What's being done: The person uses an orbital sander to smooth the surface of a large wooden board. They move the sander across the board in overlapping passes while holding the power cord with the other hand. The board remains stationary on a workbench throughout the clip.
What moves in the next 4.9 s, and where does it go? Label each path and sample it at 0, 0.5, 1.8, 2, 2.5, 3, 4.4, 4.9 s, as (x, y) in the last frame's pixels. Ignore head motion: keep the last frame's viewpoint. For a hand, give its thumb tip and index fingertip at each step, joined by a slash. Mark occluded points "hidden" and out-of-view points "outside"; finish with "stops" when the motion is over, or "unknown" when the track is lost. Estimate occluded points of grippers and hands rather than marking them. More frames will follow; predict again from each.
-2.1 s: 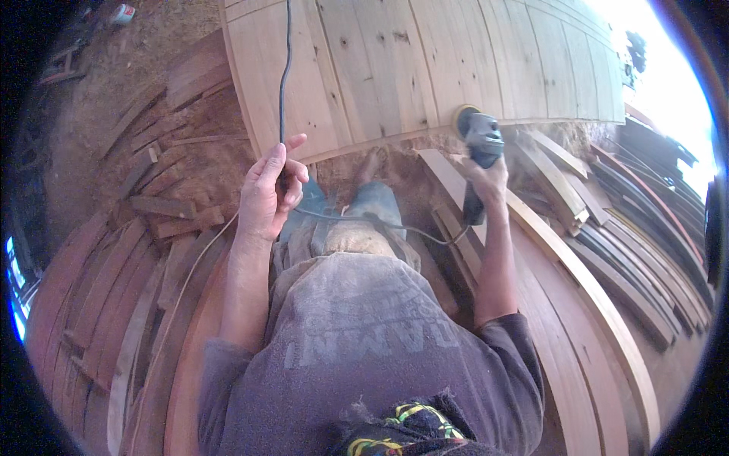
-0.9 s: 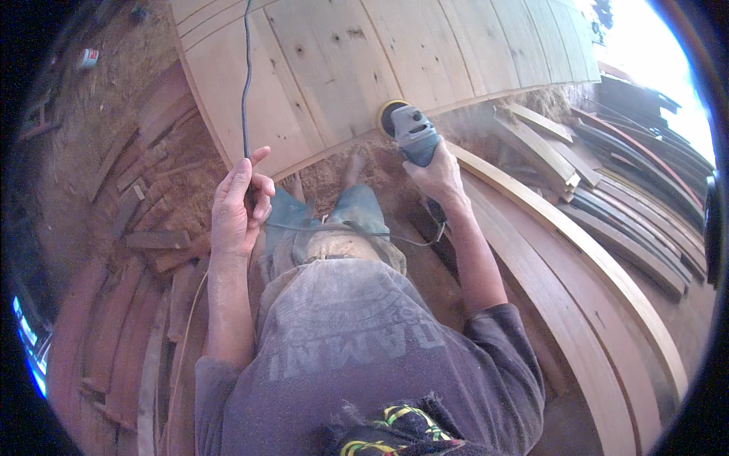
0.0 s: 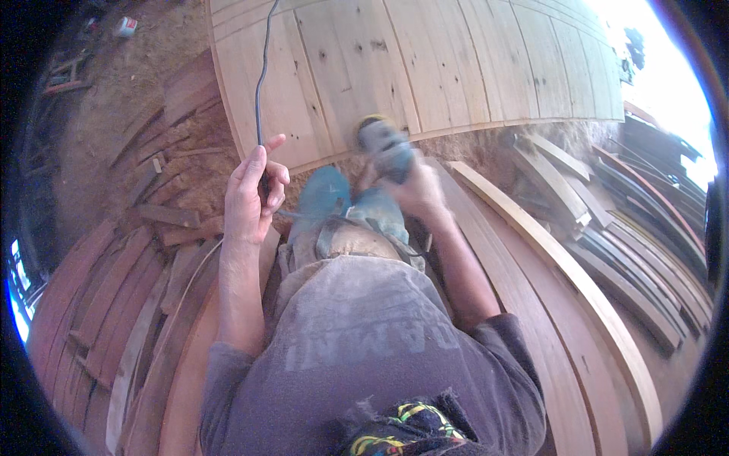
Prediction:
gray and teal sander with yellow disc: (387, 149) (388, 151) (525, 139) (459, 144) (479, 139) (546, 138) (490, 138) (525, 136)
dark power cord: (260, 140) (254, 145) (361, 109) (340, 105) (359, 102) (410, 100) (413, 83) (435, 80)
left hand: (256, 150)/(281, 140) (250, 153)/(274, 144) (364, 113)/(383, 113) (342, 110)/(361, 111) (359, 104)/(377, 108) (412, 102)/(423, 108) (415, 86)/(430, 93) (440, 84)/(451, 92)
right hand: (384, 181)/(399, 159) (387, 180)/(407, 159) (508, 149)/(518, 142) (450, 170)/(463, 154) (476, 163)/(489, 151) (534, 146)/(542, 141) (486, 157)/(499, 149) (519, 151)/(530, 145)

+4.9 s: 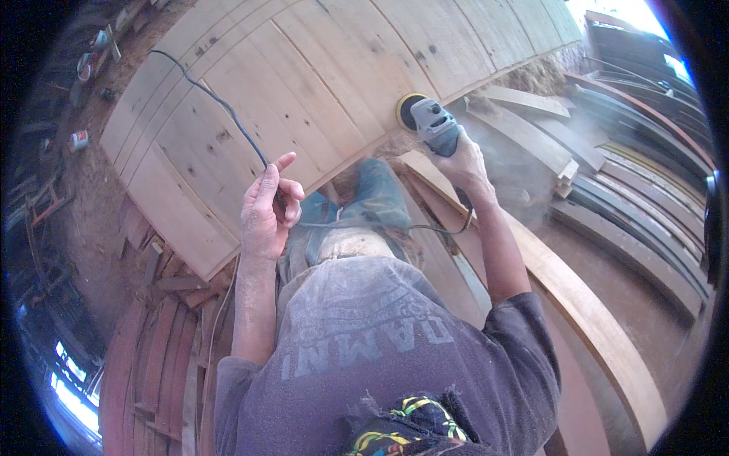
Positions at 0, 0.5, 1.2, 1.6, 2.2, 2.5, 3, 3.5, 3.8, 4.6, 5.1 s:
gray and teal sander with yellow disc: (435, 127) (475, 110) (384, 134) (441, 109) (516, 102) (398, 148) (446, 124) (397, 148) (397, 139) (525, 95) (385, 136)
dark power cord: (265, 162) (250, 172) (234, 180) (281, 130) (329, 111) (295, 127) (289, 142) (280, 139) (294, 120) (364, 75) (301, 95)
left hand: (267, 167)/(292, 157) (252, 177)/(277, 164) (235, 185)/(259, 171) (283, 132)/(309, 125) (337, 113)/(357, 113) (301, 127)/(323, 123) (294, 144)/(317, 137) (285, 141)/(308, 133) (299, 123)/(321, 119) (375, 76)/(388, 80) (307, 94)/(330, 92)
right hand: (431, 149)/(447, 133) (457, 130)/(468, 114) (387, 162)/(400, 138) (438, 133)/(454, 118) (499, 118)/(506, 110) (402, 179)/(415, 152) (436, 146)/(456, 132) (400, 177)/(414, 154) (408, 167)/(418, 144) (513, 110)/(520, 100) (406, 161)/(411, 135)

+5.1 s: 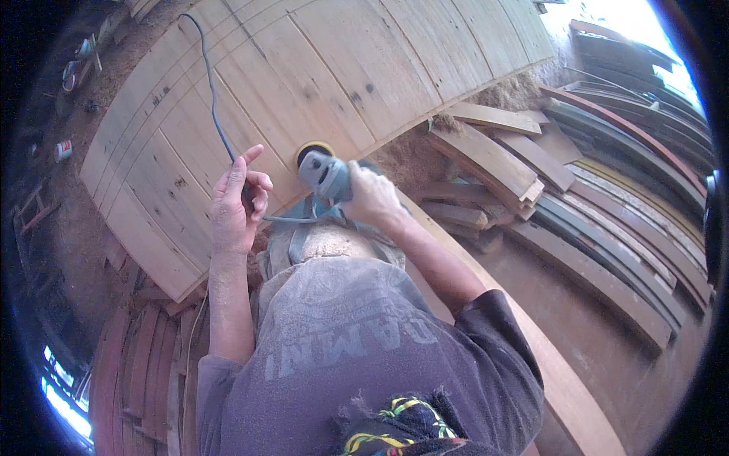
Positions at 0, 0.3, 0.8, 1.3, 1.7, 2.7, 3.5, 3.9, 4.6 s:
gray and teal sander with yellow disc: (326, 176) (383, 148) (450, 113) (493, 103) (376, 159) (384, 158) (409, 150) (425, 121) (522, 94)
dark power cord: (232, 158) (253, 149) (318, 117) (329, 118) (296, 127) (308, 123) (315, 119) (333, 98) (367, 92)
left hand: (237, 160)/(260, 150) (256, 150)/(280, 143) (325, 115)/(346, 115) (338, 119)/(354, 117) (303, 128)/(324, 125) (315, 124)/(335, 122) (324, 118)/(344, 117) (343, 97)/(359, 99) (373, 90)/(389, 92)
right hand: (345, 200)/(351, 174) (388, 173)/(399, 151) (451, 137)/(461, 121) (478, 119)/(486, 107) (386, 187)/(397, 163) (393, 186)/(405, 165) (409, 176)/(421, 159) (432, 148)/(442, 131) (509, 108)/(514, 101)

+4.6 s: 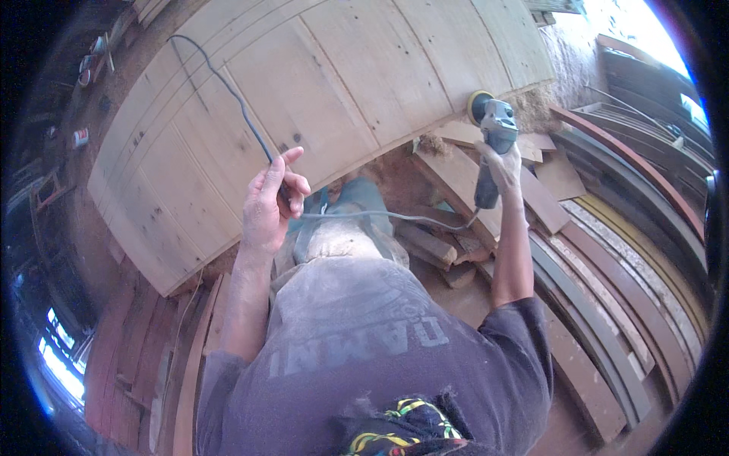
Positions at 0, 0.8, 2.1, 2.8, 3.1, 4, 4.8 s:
gray and teal sander with yellow disc: (498, 125) (403, 143) (410, 151) (481, 126) (388, 165) (384, 164) (511, 106)
dark power cord: (271, 160) (259, 151) (309, 150) (316, 147) (315, 137) (307, 135) (392, 90)
left hand: (273, 159)/(299, 152) (264, 153)/(288, 145) (316, 150)/(335, 141) (324, 146)/(344, 139) (323, 137)/(343, 131) (314, 136)/(334, 131) (403, 86)/(412, 91)
right hand: (476, 143)/(489, 132) (408, 169)/(421, 150) (420, 176)/(430, 155) (468, 151)/(479, 133) (403, 192)/(411, 171) (395, 190)/(408, 168) (506, 125)/(516, 115)

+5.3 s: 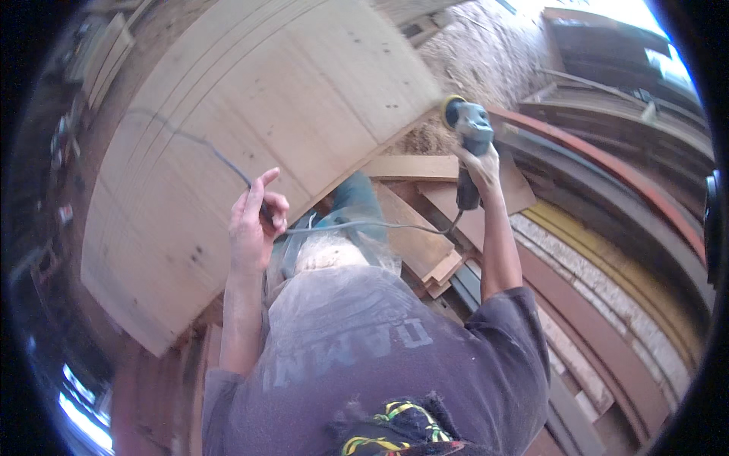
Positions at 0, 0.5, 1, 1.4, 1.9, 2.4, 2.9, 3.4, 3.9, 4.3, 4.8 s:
gray and teal sander with yellow disc: (473, 129) (301, 213) (326, 182) (377, 145) (426, 119) (437, 130) (380, 145) (422, 125) (447, 137) (329, 200) (415, 131)
dark power cord: (248, 182) (209, 241) (206, 250) (230, 216) (256, 184) (242, 189) (232, 182) (246, 170) (240, 184) (223, 212) (244, 192)
left hand: (255, 180)/(277, 172) (211, 241)/(230, 227) (209, 253)/(225, 239) (233, 217)/(254, 205) (258, 182)/(281, 173) (245, 186)/(266, 177) (236, 179)/(258, 171) (249, 169)/(272, 162) (244, 185)/(265, 176) (227, 210)/(246, 199) (250, 187)/(270, 180)
right hand: (455, 148)/(464, 139) (318, 235)/(322, 210) (337, 208)/(344, 183) (384, 172)/(395, 151) (421, 141)/(436, 125) (421, 155)/(433, 139) (392, 176)/(401, 156) (425, 152)/(436, 134) (426, 158)/(439, 142) (345, 224)/(352, 200) (419, 159)/(429, 140)

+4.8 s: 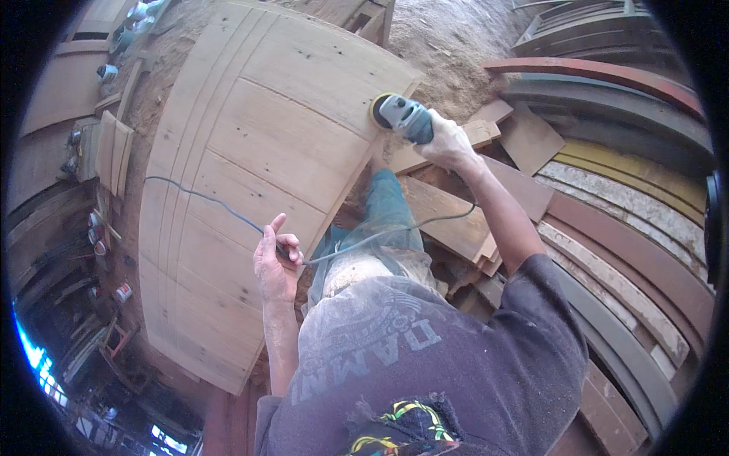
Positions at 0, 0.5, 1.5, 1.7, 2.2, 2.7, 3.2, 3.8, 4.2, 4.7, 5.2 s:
gray and teal sander with yellow disc: (407, 119) (481, 116) (450, 146) (388, 170) (417, 117) (423, 123) (329, 231) (402, 115) (439, 73) (337, 208) (327, 231)
dark power cord: (261, 231) (263, 210) (282, 243) (272, 258) (275, 249) (266, 262) (266, 282) (287, 242) (285, 231) (262, 287) (264, 292)
left hand: (263, 226)/(282, 214) (273, 198)/(250, 194) (338, 248)/(339, 217) (310, 269)/(313, 243) (304, 254)/(309, 226) (300, 269)/(301, 264) (291, 287)/(290, 283) (318, 250)/(315, 247) (320, 239)/(317, 236) (280, 293)/(272, 289) (279, 296)/(274, 292)
right hand: (421, 145)/(425, 122) (466, 137)/(475, 128) (438, 173)/(451, 151) (398, 194)/(407, 173) (422, 141)/(432, 120) (417, 154)/(425, 134) (352, 243)/(348, 221) (405, 144)/(415, 119) (434, 99)/(441, 85) (351, 234)/(350, 209) (349, 248)/(347, 225)

